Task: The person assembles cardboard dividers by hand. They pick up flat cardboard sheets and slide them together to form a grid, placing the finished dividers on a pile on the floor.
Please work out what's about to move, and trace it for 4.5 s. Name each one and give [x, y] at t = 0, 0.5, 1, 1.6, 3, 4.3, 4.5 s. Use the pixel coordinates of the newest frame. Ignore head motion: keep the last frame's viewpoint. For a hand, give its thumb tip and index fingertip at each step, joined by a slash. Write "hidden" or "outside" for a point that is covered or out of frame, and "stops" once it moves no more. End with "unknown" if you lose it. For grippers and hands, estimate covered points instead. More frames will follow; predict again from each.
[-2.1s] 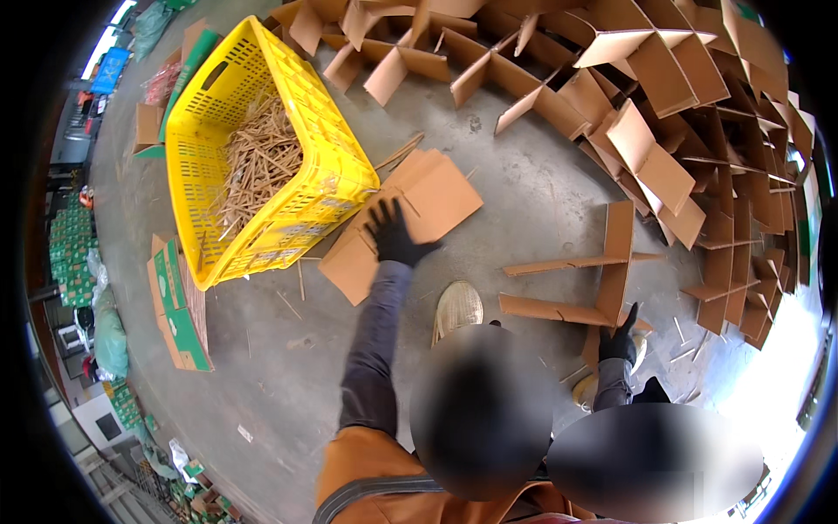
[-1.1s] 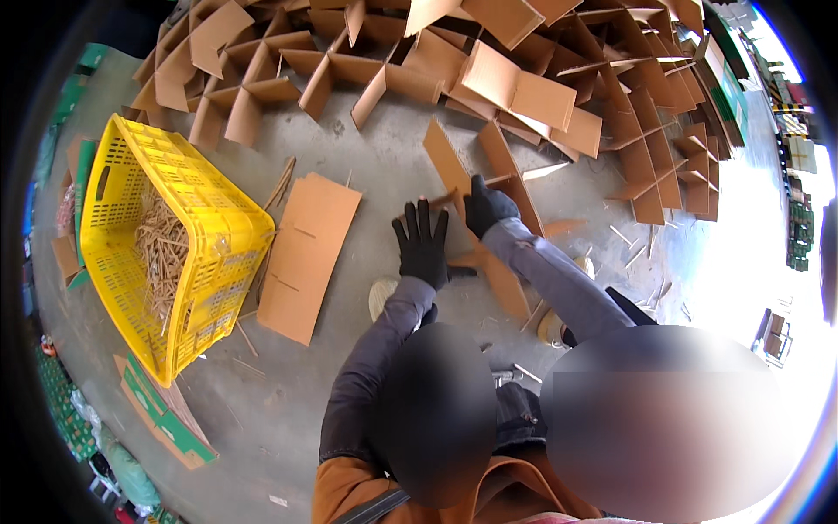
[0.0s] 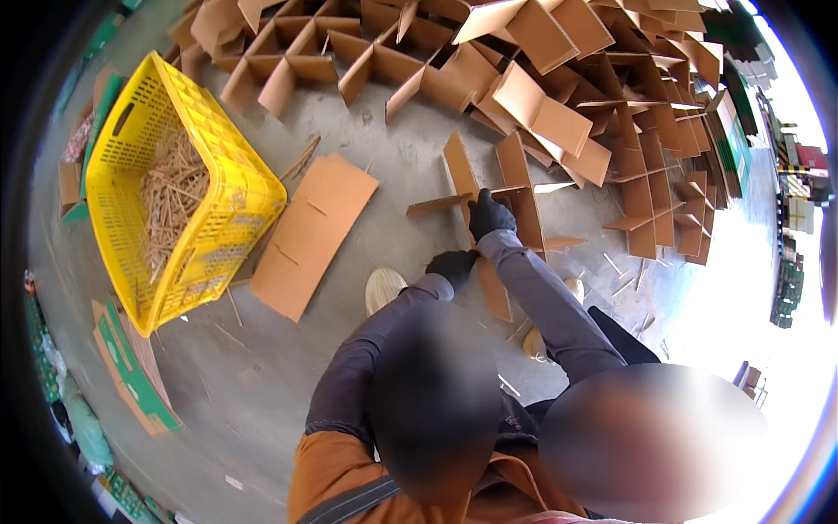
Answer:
cardboard grid divider: hidden hidden hidden [572, 74] [500, 244] [480, 219] [509, 221]
slotted cardboard sheet: hidden hidden hidden hidden [393, 199] [440, 200] [471, 203]
left hand: [472, 266]/[471, 257] [408, 242]/[406, 225] [361, 249]/[318, 218] [316, 247]/[273, 230] [396, 220]/[370, 178] [443, 247]/[450, 234] [334, 233]/[296, 213]
right hand: [471, 202]/[483, 200] [486, 235]/[493, 226] unknown

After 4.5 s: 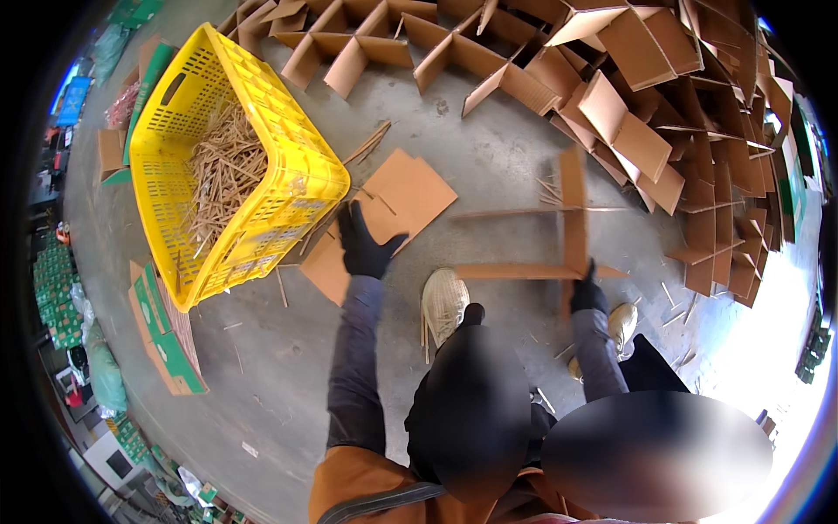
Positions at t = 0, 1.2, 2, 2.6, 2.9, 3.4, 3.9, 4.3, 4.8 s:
cardboard grid divider: [572, 236] [581, 248] [576, 248] [573, 249] [572, 257] hidden hidden hidden hidden
slotted cardboard sheet: [537, 212] [553, 216] [567, 219] [569, 222] [563, 234] hidden hidden hidden hidden
slotted cardboard sheet: [382, 223] [578, 251] [562, 241] [547, 240] [546, 259] hidden hidden hidden hidden
left hand: [395, 228]/[357, 202] [523, 267]/[526, 225] [535, 248]/[539, 206] [532, 241]/[532, 207] [385, 255]/[337, 221] [425, 271]/[381, 239] [424, 207]/[371, 175] [542, 270]/[536, 212] [557, 376]/[553, 334]
right hand: [574, 282]/[594, 257] [568, 217]/[574, 213] [559, 241]/[571, 242] [546, 232]/[556, 233] [551, 279]/[560, 269] unknown

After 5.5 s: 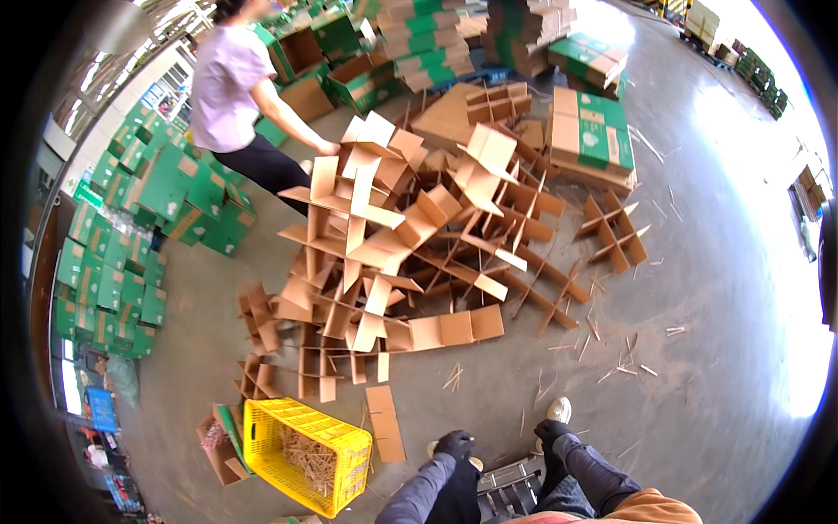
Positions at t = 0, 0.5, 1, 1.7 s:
left hand: [470, 444]/[464, 439] [402, 487]/[399, 495] outside outside
right hand: [529, 431]/[532, 427] [457, 429]/[455, 425] unknown

